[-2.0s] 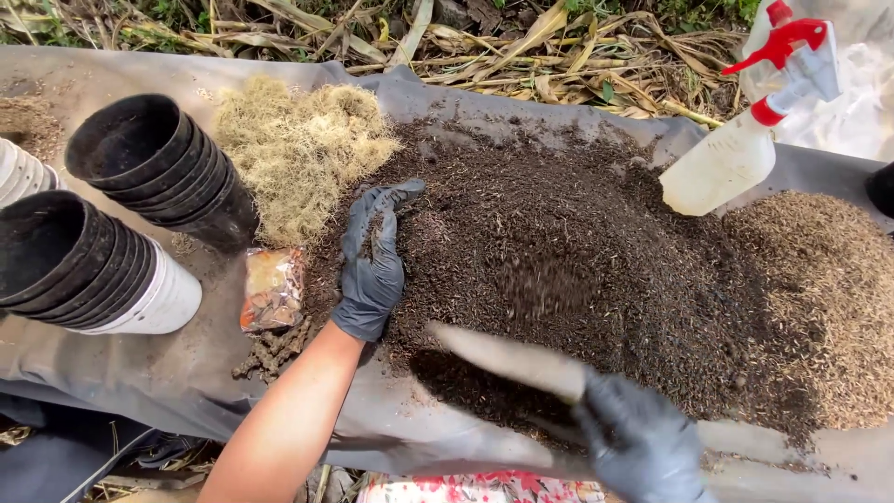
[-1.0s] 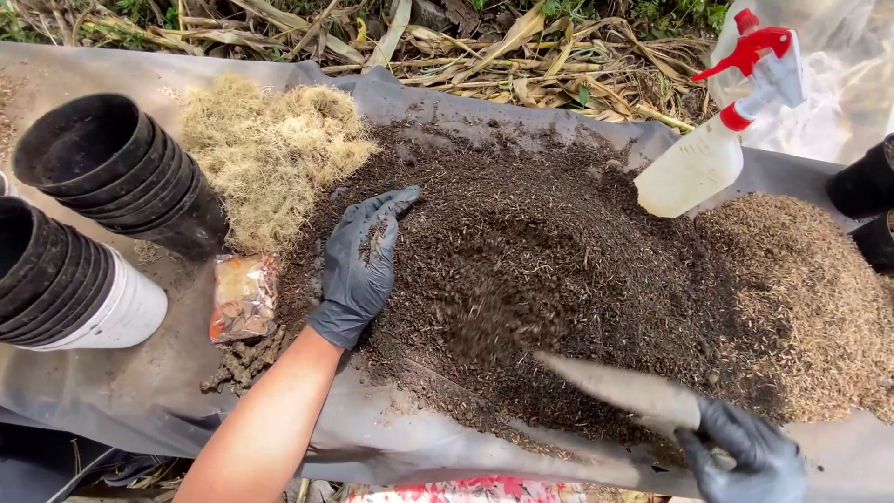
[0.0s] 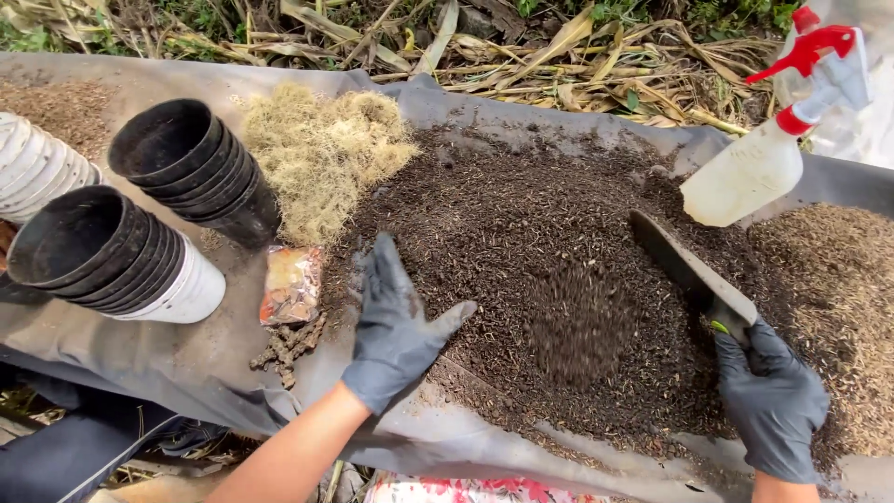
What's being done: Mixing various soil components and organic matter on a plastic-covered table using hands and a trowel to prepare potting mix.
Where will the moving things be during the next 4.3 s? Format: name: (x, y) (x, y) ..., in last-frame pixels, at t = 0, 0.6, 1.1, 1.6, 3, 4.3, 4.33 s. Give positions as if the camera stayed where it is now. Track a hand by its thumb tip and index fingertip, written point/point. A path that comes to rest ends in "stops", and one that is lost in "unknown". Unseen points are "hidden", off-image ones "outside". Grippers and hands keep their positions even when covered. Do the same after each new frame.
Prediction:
metal trowel with green-tipped handle: (719, 296) (709, 293) (708, 295) (705, 298) (595, 242) (603, 162) (601, 165)
pile of dark potting soil mix: (559, 286) (566, 287) (569, 292) (562, 284) (540, 286) stops
left hand: (469, 304)/(382, 236) (541, 213)/(560, 172) (569, 244)/(572, 183) (464, 290)/(480, 254) (458, 202)/(474, 154) (435, 228)/(438, 177) (436, 228)/(439, 176)
right hand: (722, 338)/(736, 333) (712, 321)/(720, 304) (710, 323)/(725, 304) (711, 326)/(726, 304) (614, 277)/(632, 264) (634, 190)/(615, 174) (632, 197)/(615, 180)

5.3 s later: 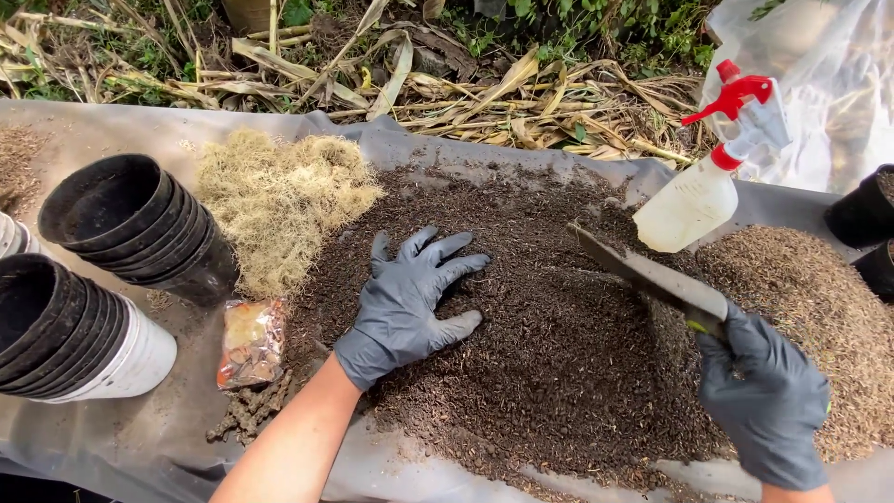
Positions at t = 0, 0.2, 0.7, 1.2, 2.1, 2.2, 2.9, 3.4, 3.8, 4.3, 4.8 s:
metal trowel with green-tipped handle: (687, 296) (630, 334) (655, 346) (701, 314) (555, 188) (544, 189) (645, 240) (732, 328) (721, 348) (723, 330) (723, 330)
left hand: (478, 318)/(484, 257) (471, 299)/(477, 244) (482, 318)/(480, 257) (417, 297)/(442, 289) (384, 245)/(388, 214) (384, 244)/(389, 213) (452, 279)/(445, 227) (429, 266)/(425, 255) (415, 255)/(413, 224) (459, 249)/(477, 236) (424, 219)/(417, 213)
right hand: (706, 328)/(711, 319) (653, 362)/(651, 342) (688, 387)/(673, 352) (707, 354)/(727, 344) (580, 210)/(578, 196) (570, 211)/(566, 202) (671, 263)/(663, 265) (735, 357)/(747, 334) (663, 296)/(680, 258) (547, 279)/(537, 251) (452, 269)/(451, 259)

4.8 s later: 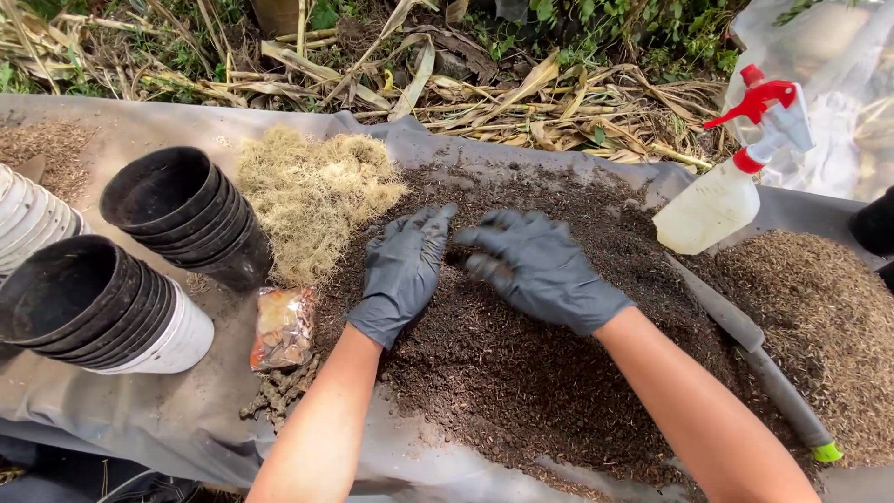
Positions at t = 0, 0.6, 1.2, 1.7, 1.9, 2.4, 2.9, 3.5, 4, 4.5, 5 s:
metal trowel with green-tipped handle: (743, 333) (743, 333) hidden hidden hidden (738, 327) (697, 244) (597, 203) (573, 206) (512, 181) (556, 216)
pile of dark potting soil mix: (531, 328) (539, 323) (543, 314) (539, 315) (535, 315) (537, 315) (542, 324) (540, 317) (540, 323) (539, 314) (535, 326)
left hand: (451, 212)/(443, 208) (432, 215)/(436, 198) (471, 232)/(474, 213) (459, 259)/(456, 238) (456, 260)/(454, 240) (444, 266)/(441, 251) (443, 258)/(424, 198) (434, 232)/(418, 202) (427, 230)/(405, 198) (419, 234)/(387, 197) (426, 226)/(408, 191)
right hand: (477, 261)/(476, 252) (585, 270)/(569, 245) (557, 211)/(567, 196) (557, 250)/(546, 228) (571, 225)/(556, 214) (730, 349)/(756, 351) (697, 269)/(720, 263) (605, 225)/(609, 219) (585, 237)/(588, 219) (528, 206)/(534, 192) (577, 245)/(579, 231)

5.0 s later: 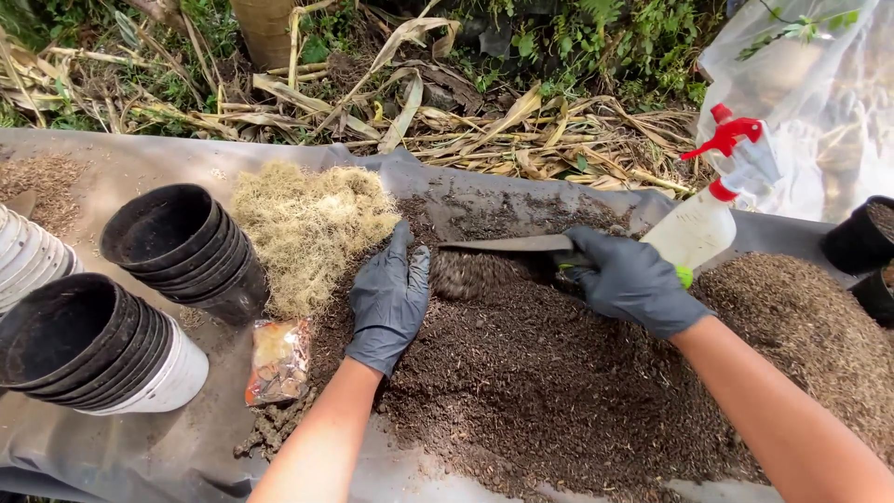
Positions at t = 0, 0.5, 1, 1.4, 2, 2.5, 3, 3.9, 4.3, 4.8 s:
metal trowel with green-tipped handle: (548, 245) (625, 336) (689, 361) (638, 346) (617, 366) (607, 382) (570, 479) (767, 374) (732, 373) (674, 275)
left hand: (422, 256)/(403, 222) (507, 337)/(506, 266) (450, 323)/(462, 292) (435, 280)/(444, 253) (384, 260)/(407, 239) (434, 293)/(438, 263) (406, 273)/(423, 255) (433, 300)/(414, 250) (432, 304)/(418, 262) (433, 303)/(417, 263)
right hand: (568, 272)/(569, 258) (639, 362)/(640, 347) (690, 391)/(693, 374) (645, 375)/(649, 368) (619, 395)/(632, 363) (612, 411)/(618, 374) (597, 494)/(588, 453) (762, 399)/(774, 415) (721, 395)/(737, 421) (684, 300)/(693, 306)

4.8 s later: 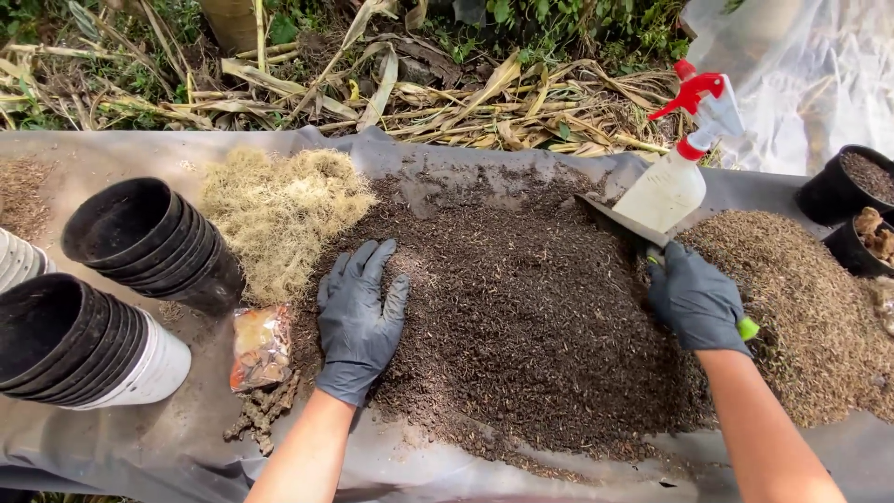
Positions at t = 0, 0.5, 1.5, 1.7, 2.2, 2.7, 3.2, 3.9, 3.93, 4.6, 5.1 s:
metal trowel with green-tipped handle: (645, 236) (649, 263) (722, 306) (688, 310) (649, 259) (753, 329) (687, 327) (496, 279) (495, 281) (651, 329) (657, 330)
pile of dark potting soil mix: (514, 319) (513, 317) (518, 314) (516, 315) (513, 322) (519, 321) (517, 322) (491, 318) (490, 317) (515, 322) (511, 324)
left hand: (404, 278)/(388, 240) (404, 277)/(390, 241) (403, 279)/(390, 241) (404, 278)/(391, 242) (401, 280)/(390, 243) (400, 279)/(390, 244) (400, 279)/(390, 242) (410, 288)/(384, 230) (414, 290)/(386, 229) (461, 304)/(467, 280) (430, 288)/(438, 278)
right hand: (655, 260)/(664, 265) (656, 294)/(645, 297) (723, 323)/(735, 351) (683, 330)/(684, 350) (655, 281)/(675, 318) (753, 345)/(765, 372) (679, 354)/(676, 366) (534, 295)/(541, 264) (534, 301)/(533, 264) (664, 362)/(669, 363) (663, 360)/(661, 339)

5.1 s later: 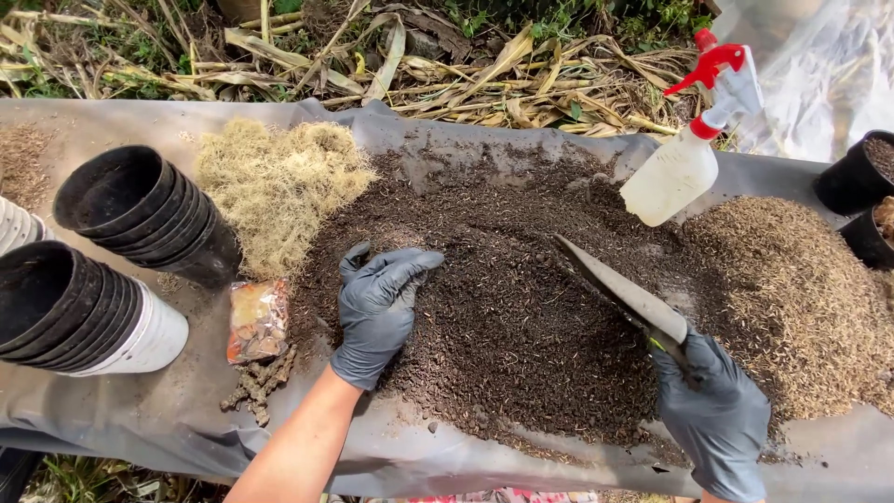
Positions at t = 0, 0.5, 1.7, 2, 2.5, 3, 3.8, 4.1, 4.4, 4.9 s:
metal trowel with green-tipped handle: (659, 319) (623, 322) (583, 308) (582, 343) (528, 411) (619, 343) (650, 267) (589, 305) (697, 262) (678, 253)
left hand: (428, 269)/(436, 259) (408, 263)/(399, 236) (378, 256)/(382, 223) (372, 256)/(375, 224) (369, 256)/(375, 225) (409, 253)/(405, 233) (459, 294)/(478, 270) (466, 282)/(467, 234) (446, 235)/(439, 198) (441, 230)/(436, 208)
right hand: (665, 349)/(663, 328) (633, 347)/(631, 331) (604, 342)/(601, 308) (601, 370)/(601, 353) (559, 437)/(551, 393) (643, 352)/(645, 355) (656, 290)/(671, 312) (636, 330)/(629, 302) (695, 293)/(708, 282) (665, 287)/(682, 272)

